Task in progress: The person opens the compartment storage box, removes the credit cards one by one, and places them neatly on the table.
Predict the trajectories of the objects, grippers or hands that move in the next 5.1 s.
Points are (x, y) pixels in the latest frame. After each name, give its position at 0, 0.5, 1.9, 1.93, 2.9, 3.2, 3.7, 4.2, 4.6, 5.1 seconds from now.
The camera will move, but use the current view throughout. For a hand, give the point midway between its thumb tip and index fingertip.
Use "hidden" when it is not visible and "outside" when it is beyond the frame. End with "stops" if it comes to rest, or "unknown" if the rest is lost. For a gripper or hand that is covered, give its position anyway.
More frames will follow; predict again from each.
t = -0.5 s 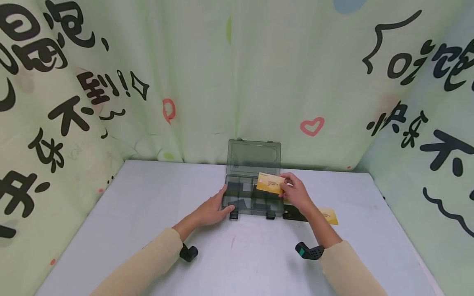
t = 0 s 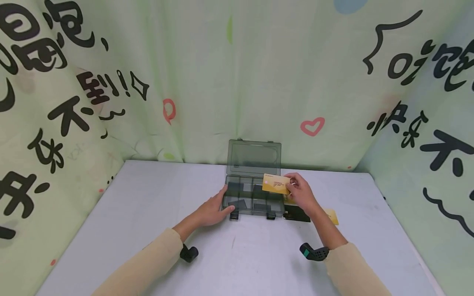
yellow credit card: (276, 184) (282, 187) (300, 193) (300, 193) (312, 194) (315, 194) (320, 197) (320, 198) stops
right hand: (290, 179) (296, 182) (314, 186) (315, 186) (326, 187) (330, 188) (334, 191) (333, 193) (331, 194) (330, 197)

